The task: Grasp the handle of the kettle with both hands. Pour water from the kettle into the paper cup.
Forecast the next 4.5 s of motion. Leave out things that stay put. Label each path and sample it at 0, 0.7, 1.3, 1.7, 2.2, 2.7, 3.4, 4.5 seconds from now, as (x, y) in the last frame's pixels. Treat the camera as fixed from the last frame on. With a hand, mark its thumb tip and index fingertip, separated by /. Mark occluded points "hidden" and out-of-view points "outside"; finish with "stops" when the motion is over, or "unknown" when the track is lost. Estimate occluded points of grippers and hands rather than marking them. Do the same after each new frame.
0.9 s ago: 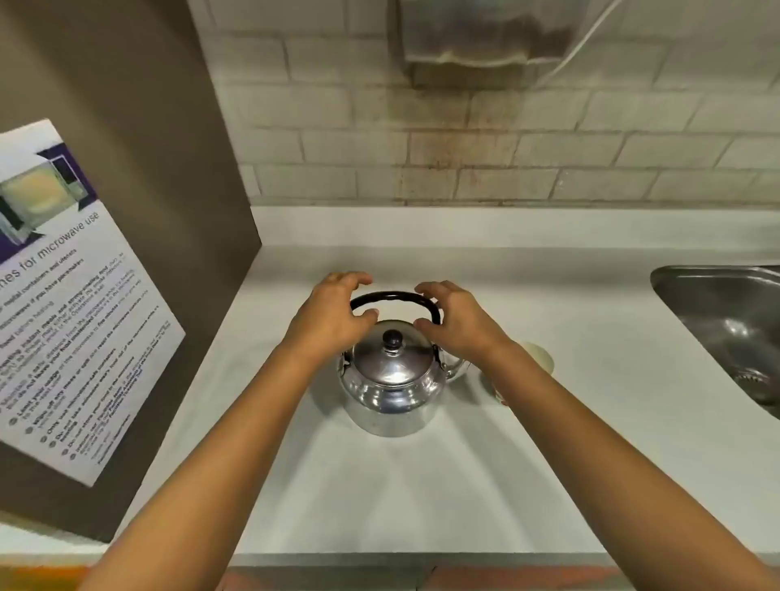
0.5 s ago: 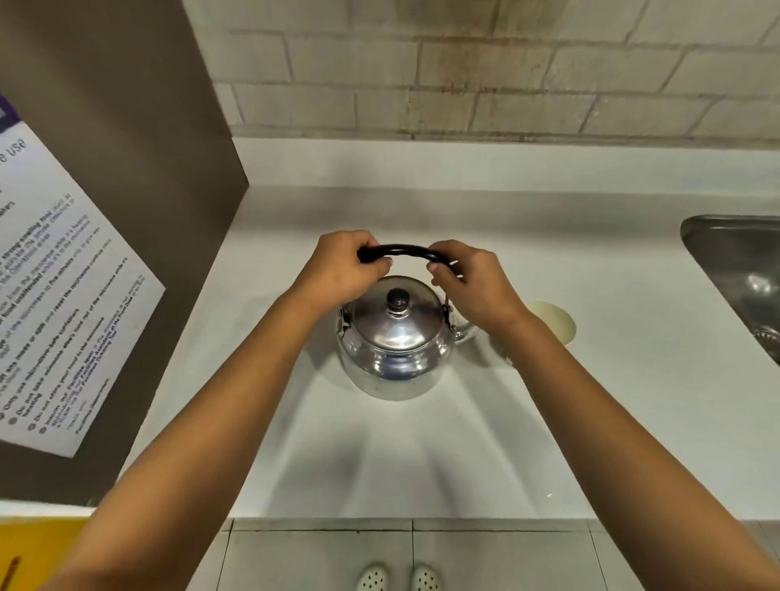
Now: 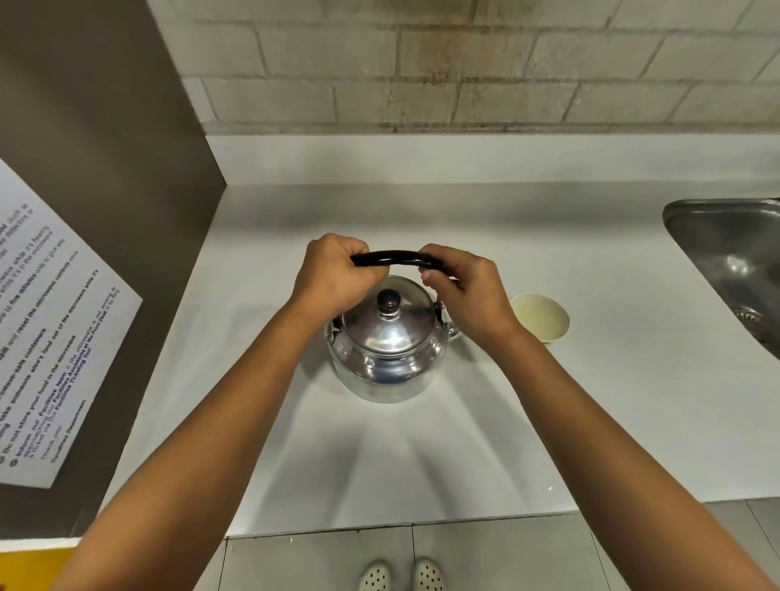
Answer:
silver kettle with black handle: (388, 331) (370, 307) (424, 309) (442, 299) (451, 281) (454, 277) stops
left hand: (380, 266)/(365, 282) (364, 225)/(346, 243) (418, 232)/(420, 244) (458, 223)/(456, 235) (493, 216)/(499, 224) (509, 214)/(517, 217) (518, 210)/(515, 211) (520, 208)/(517, 210)
right hand: (423, 273)/(410, 263) (414, 328)/(434, 283) (445, 345)/(460, 304) (453, 338)/(470, 297) (453, 327)/(468, 294) (444, 322)/(463, 294) (447, 321)/(465, 293) (444, 319)/(459, 290)

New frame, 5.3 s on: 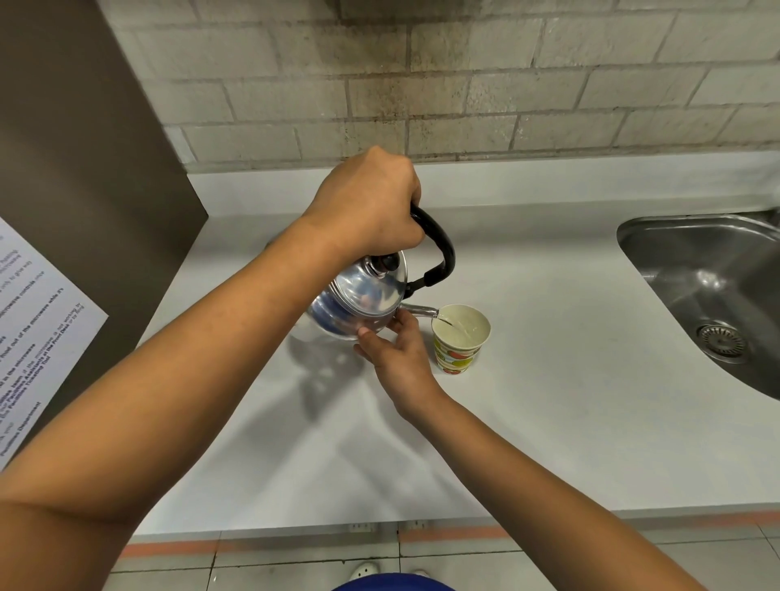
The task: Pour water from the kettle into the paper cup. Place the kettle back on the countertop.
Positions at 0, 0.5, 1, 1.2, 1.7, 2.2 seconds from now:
silver kettle with black handle: (357, 284) (357, 285) (339, 297) (328, 314) (316, 333) (315, 337)
left hand: (406, 222)/(402, 223) (408, 222)/(406, 225) (358, 235)/(353, 242) (330, 250)/(322, 258) (305, 277)/(293, 281) (301, 278)/(297, 279)
right hand: (355, 328)/(377, 304) (356, 328)/(377, 302) (354, 336)/(376, 308) (347, 345)/(369, 317) (336, 364)/(358, 331) (339, 364)/(363, 333)

